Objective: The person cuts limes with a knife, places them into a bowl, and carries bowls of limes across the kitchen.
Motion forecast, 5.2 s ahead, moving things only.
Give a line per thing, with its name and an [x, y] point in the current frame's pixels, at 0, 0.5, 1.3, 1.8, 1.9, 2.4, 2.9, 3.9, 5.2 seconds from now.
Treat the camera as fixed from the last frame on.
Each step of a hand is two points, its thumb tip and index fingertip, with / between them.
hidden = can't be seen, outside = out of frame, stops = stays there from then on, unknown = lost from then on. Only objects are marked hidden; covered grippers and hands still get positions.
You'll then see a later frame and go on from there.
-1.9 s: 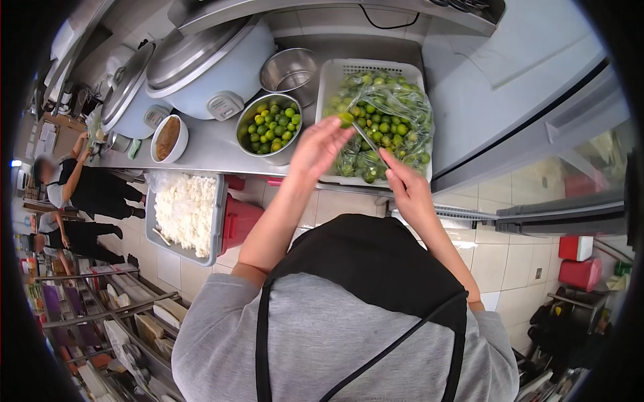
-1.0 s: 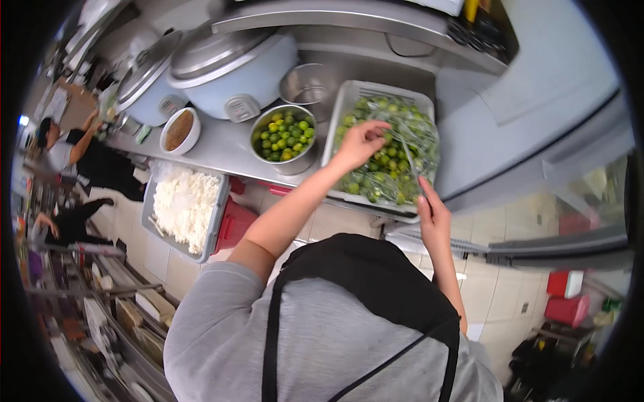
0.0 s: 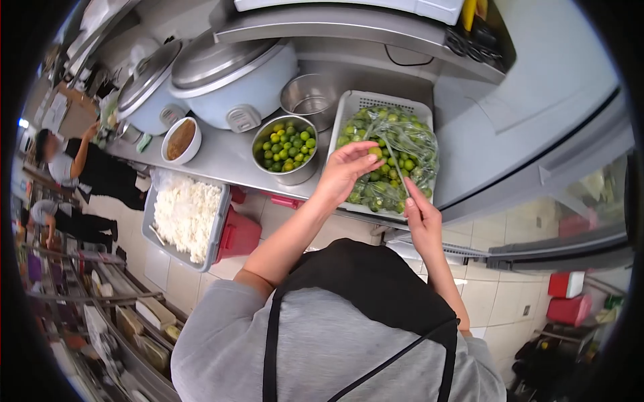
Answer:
small kitchen knife: [399, 171] [393, 172] [391, 166] [380, 165] [379, 166] [406, 171] [405, 172] [388, 180] [417, 175]
left hand: [373, 157]/[376, 145] [370, 152]/[371, 140] [377, 170]/[374, 156] [374, 165]/[374, 154] [363, 156]/[366, 149] [369, 150]/[372, 145] [373, 150]/[373, 138] [367, 155]/[364, 140] [384, 158]/[387, 140]
right hand: [410, 200]/[410, 180] [404, 206]/[403, 187] [401, 191]/[400, 174] [394, 194]/[392, 176] [394, 195]/[391, 178] [416, 198]/[416, 182] [414, 200]/[415, 183] [399, 203]/[396, 186] [425, 204]/[424, 188]

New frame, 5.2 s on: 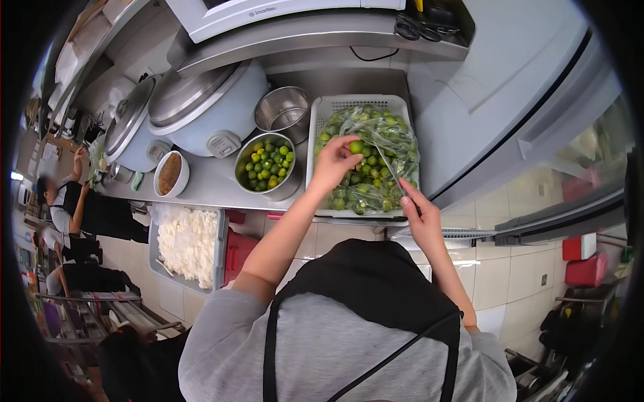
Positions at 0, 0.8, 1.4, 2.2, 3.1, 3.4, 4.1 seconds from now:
small kitchen knife: [392, 172] [358, 170] [361, 180] [378, 171] [362, 180] [375, 166] [357, 176]
small green lime: [356, 147] [346, 162] [337, 157] hidden hidden hidden hidden
small green lime: hidden hidden hidden hidden [341, 160] [364, 176] [344, 165]
left hand: [358, 160]/[358, 141] [345, 167]/[344, 156] [340, 165]/[336, 153] [337, 158]/[339, 147] [343, 165]/[339, 153] [362, 183]/[361, 169] [336, 167]/[338, 158]
right hand: [405, 199]/[403, 183] [376, 197]/[371, 179] [379, 207]/[375, 189] [394, 198]/[392, 182] [380, 208]/[376, 190] [387, 190]/[384, 172] [375, 198]/[370, 181]

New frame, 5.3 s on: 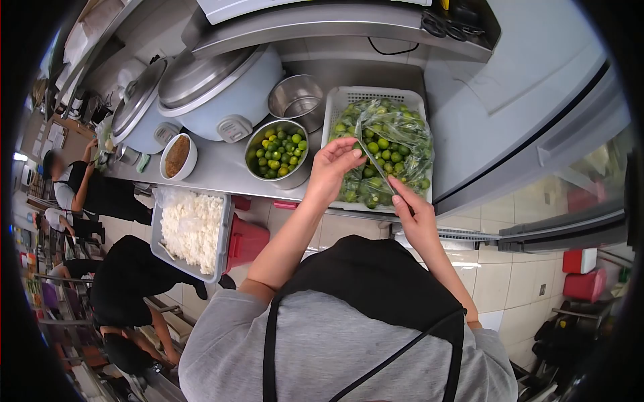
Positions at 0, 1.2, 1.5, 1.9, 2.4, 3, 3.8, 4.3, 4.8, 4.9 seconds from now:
small kitchen knife: [379, 170] [379, 175] [374, 160] [394, 173] [408, 163] [383, 167] [381, 158] [396, 167] [412, 166] [399, 168]
small green lime: [358, 147] [358, 150] [370, 161] [302, 133] hidden hidden hidden hidden hidden hidden
small green lime: hidden hidden hidden hidden [377, 142] [363, 144] [371, 153] hidden hidden hidden
left hand: [357, 152]/[356, 140] [362, 158]/[356, 144] [370, 167]/[370, 155] [308, 139]/[305, 123] [375, 152]/[377, 137] [363, 147]/[361, 138] [373, 161]/[371, 149] [338, 141]/[338, 134] [370, 149]/[372, 134] [366, 150]/[367, 137]
right hand: [396, 198]/[393, 180] [396, 202]/[392, 184] [390, 188]/[387, 171] [406, 197]/[404, 182] [417, 194]/[415, 178] [398, 194]/[395, 178] [395, 183]/[392, 167] [410, 194]/[409, 178] [421, 193]/[421, 176] [411, 196]/[408, 178]

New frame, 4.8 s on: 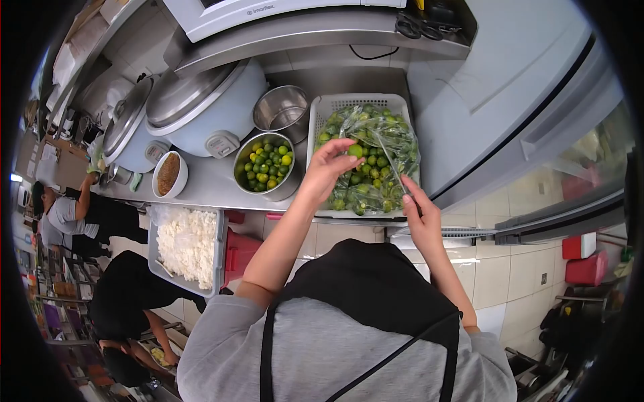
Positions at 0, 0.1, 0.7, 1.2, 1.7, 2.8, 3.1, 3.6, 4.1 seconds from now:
small kitchen knife: [395, 171] [382, 173] [374, 167] [367, 171] [379, 179] [360, 179] [367, 164] [363, 176] [373, 183]
small green lime: [355, 151] [351, 154] [365, 172] [355, 160] [283, 143] hidden hidden hidden hidden
small green lime: hidden hidden hidden hidden hidden [337, 157] [370, 183] [349, 163] [302, 149]
left hand: [352, 157]/[353, 141] [348, 159]/[349, 145] [363, 177]/[361, 164] [356, 166]/[353, 154] [285, 147]/[281, 139] [337, 163]/[333, 149] [369, 188]/[366, 175] [351, 171]/[347, 158] [294, 148]/[297, 143]
right hand: [407, 197]/[406, 180] [396, 201]/[393, 183] [388, 191]/[384, 174] [384, 199]/[380, 182] [395, 203]/[392, 188] [379, 205]/[375, 187] [381, 192]/[378, 175] [379, 202]/[375, 186] [388, 202]/[386, 187]

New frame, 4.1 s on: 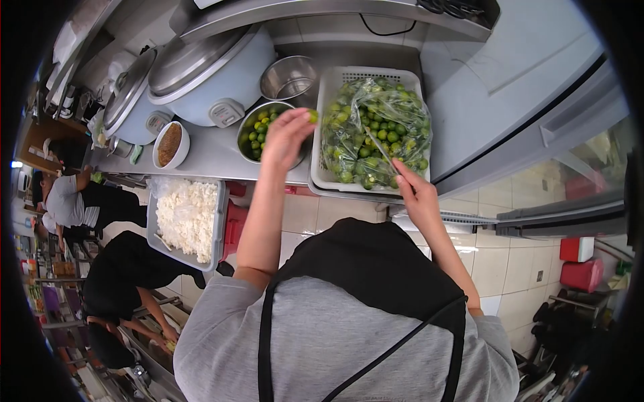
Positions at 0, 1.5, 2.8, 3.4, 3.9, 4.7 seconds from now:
small kitchen knife: [385, 156] [391, 144] [388, 137] [379, 147] [372, 143] [396, 138]
small green lime: hidden [362, 123] [374, 141] [359, 127] [361, 132] hidden
left hand: [303, 115]/[307, 110] [356, 128]/[362, 114] [373, 146]/[370, 133] [359, 134]/[356, 120] [361, 135]/[360, 127] [366, 128]/[368, 119]
right hand: [400, 177]/[398, 161] [407, 177]/[405, 159] [397, 162]/[394, 148] [397, 173]/[393, 156] [386, 165]/[383, 150] [409, 166]/[408, 149]

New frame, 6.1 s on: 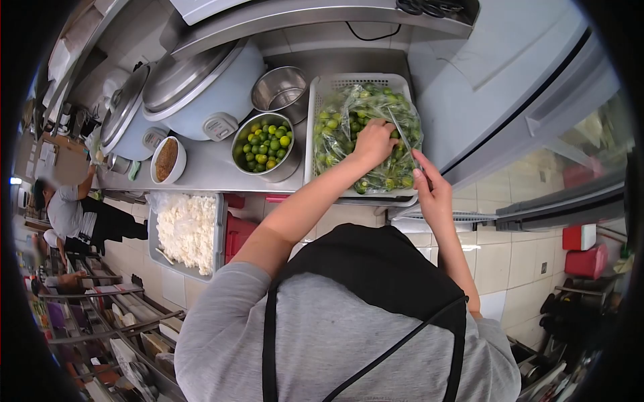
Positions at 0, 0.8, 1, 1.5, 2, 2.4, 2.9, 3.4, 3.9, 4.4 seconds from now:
small kitchen knife: [404, 141] [365, 153] [364, 149] [362, 157] [364, 158] [399, 141] [391, 145] [378, 151] [386, 156] [378, 152]
small green lime: hidden [340, 131] [353, 141] [340, 135] [312, 128] hidden hidden hidden hidden hidden
small green lime: hidden hidden hidden hidden hidden hidden [360, 125] [361, 130] [367, 128] [362, 143]
left hand: [395, 142]/[391, 129] [341, 136]/[339, 124] [354, 147]/[351, 136] [344, 143]/[339, 130] [301, 130]/[304, 124] [379, 144]/[377, 136] [354, 128]/[358, 118] [359, 134]/[360, 127] [364, 133]/[361, 123] [356, 138]/[358, 134]
right hand: [417, 172]/[418, 154] [381, 179]/[376, 162] [380, 174]/[376, 157] [380, 182]/[375, 165] [381, 181]/[377, 163] [411, 168]/[411, 149] [403, 177]/[402, 162] [393, 177]/[390, 162] [402, 180]/[397, 164] [395, 169]/[388, 155]

